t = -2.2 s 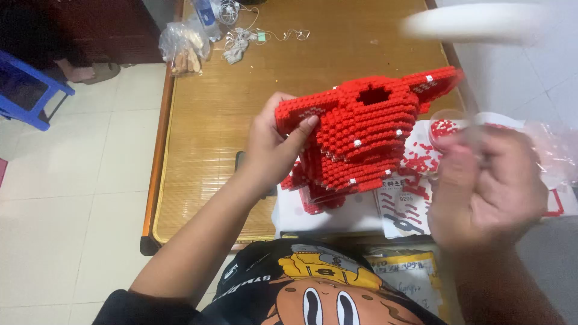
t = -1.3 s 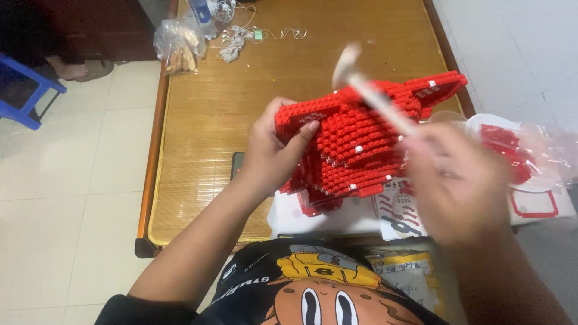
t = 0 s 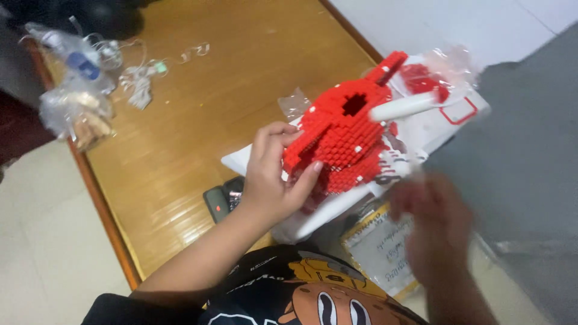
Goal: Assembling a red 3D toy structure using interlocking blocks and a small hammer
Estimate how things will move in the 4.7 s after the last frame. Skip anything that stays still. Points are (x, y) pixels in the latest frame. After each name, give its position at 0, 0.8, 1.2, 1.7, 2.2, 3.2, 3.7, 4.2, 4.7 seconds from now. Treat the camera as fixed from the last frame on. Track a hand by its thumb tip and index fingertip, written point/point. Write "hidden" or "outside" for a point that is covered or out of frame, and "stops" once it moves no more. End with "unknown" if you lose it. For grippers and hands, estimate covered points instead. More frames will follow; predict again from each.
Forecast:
red block toy figure: (341, 135) (348, 132) (344, 149) (343, 150) (343, 152) (343, 160) stops
small wooden hammer: (411, 135) (429, 115) (392, 78) (494, 169) (424, 200) outside outside outside (458, 202)
left hand: (317, 163)/(302, 137) (374, 213)/(372, 145) (390, 183)/(408, 160) (375, 192)/(393, 142) (390, 190)/(401, 139) (404, 183)/(389, 149) (400, 184)/(400, 146) (404, 185)/(398, 146) (406, 197)/(400, 131)
right hand: (419, 194)/(401, 194) (426, 149)/(398, 155) (433, 108)/(388, 126) (485, 224)/(463, 232) (457, 259)/(435, 250) (562, 313)/(520, 296) outside/(538, 307) outside/(544, 310) (472, 263)/(444, 266)

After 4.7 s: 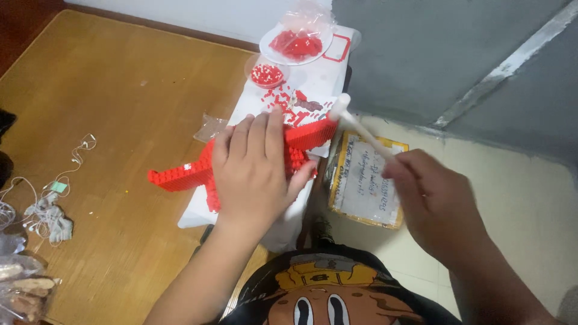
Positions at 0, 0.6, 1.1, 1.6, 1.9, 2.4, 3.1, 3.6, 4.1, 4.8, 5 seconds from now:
small wooden hammer: (359, 129) (332, 141) (324, 138) (343, 134) (365, 125) (414, 115) (476, 93) (414, 137) (406, 122) (309, 141) (438, 111)
left hand: (318, 156)/(275, 111) (308, 159)/(271, 116) (311, 160)/(270, 119) (310, 161)/(272, 119) (310, 161)/(271, 120) (310, 158)/(280, 113) (311, 156)/(286, 118) (310, 158)/(272, 120) (306, 163)/(245, 111) (301, 161)/(254, 121) (298, 161)/(256, 120)
right hand: (397, 167)/(385, 182) (382, 178)/(369, 190) (361, 176)/(354, 189) (382, 178)/(369, 185) (404, 173)/(388, 174) (420, 172)/(408, 178) (431, 168)/(438, 170) (423, 175)/(398, 184) (422, 169)/(394, 201) (363, 172)/(350, 179) (420, 169)/(398, 169)

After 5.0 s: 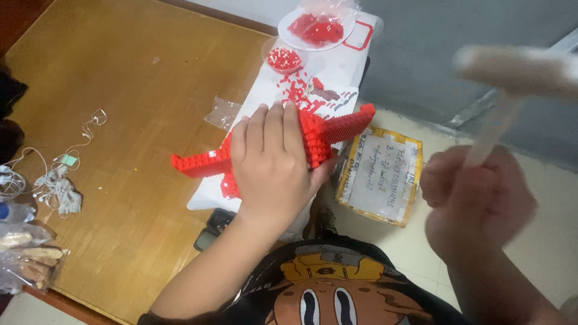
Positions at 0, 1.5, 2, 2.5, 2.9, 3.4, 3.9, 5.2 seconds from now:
red block toy figure: (271, 152) (249, 226) (258, 202) (272, 163) (290, 111) (277, 137) (266, 133) (265, 111)
small wooden hammer: (504, 110) (336, 90) (334, 94) stops
small flat red block piece: (318, 83) (318, 83) (314, 80) (336, 77) (377, 82) (305, 118) (278, 128) (278, 115)
left hand: (327, 153)/(288, 106) (248, 288)/(239, 258) unknown
right hand: (480, 173)/(441, 169) (330, 98)/(338, 106) (314, 86)/(320, 81) (334, 82)/(331, 79) (382, 86)/(392, 82) (321, 122)/(324, 106) (295, 132)/(291, 117) unknown

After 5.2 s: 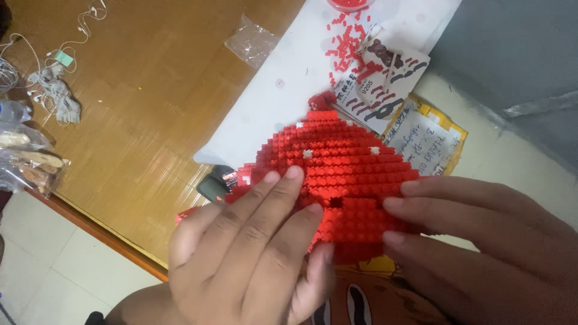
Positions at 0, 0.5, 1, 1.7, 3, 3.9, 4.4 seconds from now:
small flat red block piece: (352, 219) (351, 206) (356, 214) (350, 227) (354, 224) (359, 224) (368, 224)
left hand: (323, 241)/(315, 206) (324, 235)/(318, 211) (326, 239)/(318, 212) (328, 240)/(312, 208) (331, 241)/(318, 203) (334, 238)/(318, 214) (332, 241)/(335, 201)

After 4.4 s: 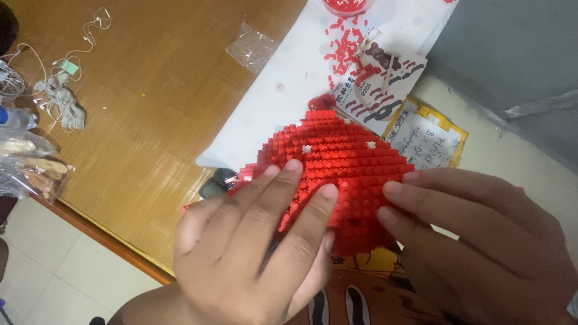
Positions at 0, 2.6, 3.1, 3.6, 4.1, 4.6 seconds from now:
red block toy figure: (323, 181) hidden hidden (441, 156) (409, 224) (409, 249)
small flat red block piece: (354, 199) hidden hidden (377, 171) (357, 204) (343, 196)
right hand: (401, 239)/(377, 218) (392, 74)/(392, 81) (416, 104)/(413, 111) (427, 98)/(426, 106) (443, 143)/(443, 149) (473, 142)/(470, 148)

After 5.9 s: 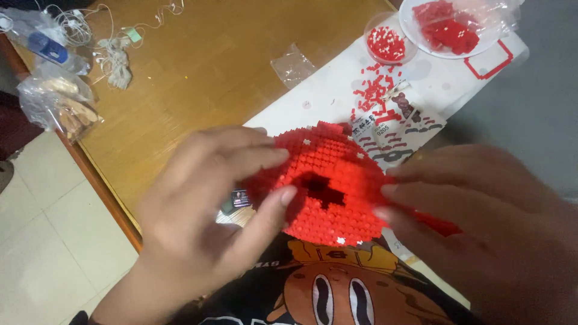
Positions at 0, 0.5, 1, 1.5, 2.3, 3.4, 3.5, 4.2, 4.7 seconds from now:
red block toy figure: (325, 185) (313, 167) (314, 162) (319, 163) (317, 162) (320, 162) (320, 163) (324, 164) (324, 169)
small flat red block piece: (366, 188) (334, 192) (332, 190) (333, 190) (332, 189) (337, 188) (336, 190) (346, 189) (347, 192)
left hand: (291, 187)/(279, 152) (304, 200)/(302, 179) (304, 198)/(306, 182) (306, 199)/(304, 180) (308, 202)/(298, 173) (306, 200)/(313, 183) (305, 192)/(312, 185) (310, 201)/(325, 185) (329, 230)/(326, 189)
right hand: (379, 211)/(388, 191) (366, 215)/(362, 206) (363, 221)/(359, 203) (367, 227)/(359, 205) (372, 218)/(362, 203) (371, 227)/(364, 208) (368, 231)/(364, 210) (396, 229)/(369, 200) (388, 214)/(373, 203)

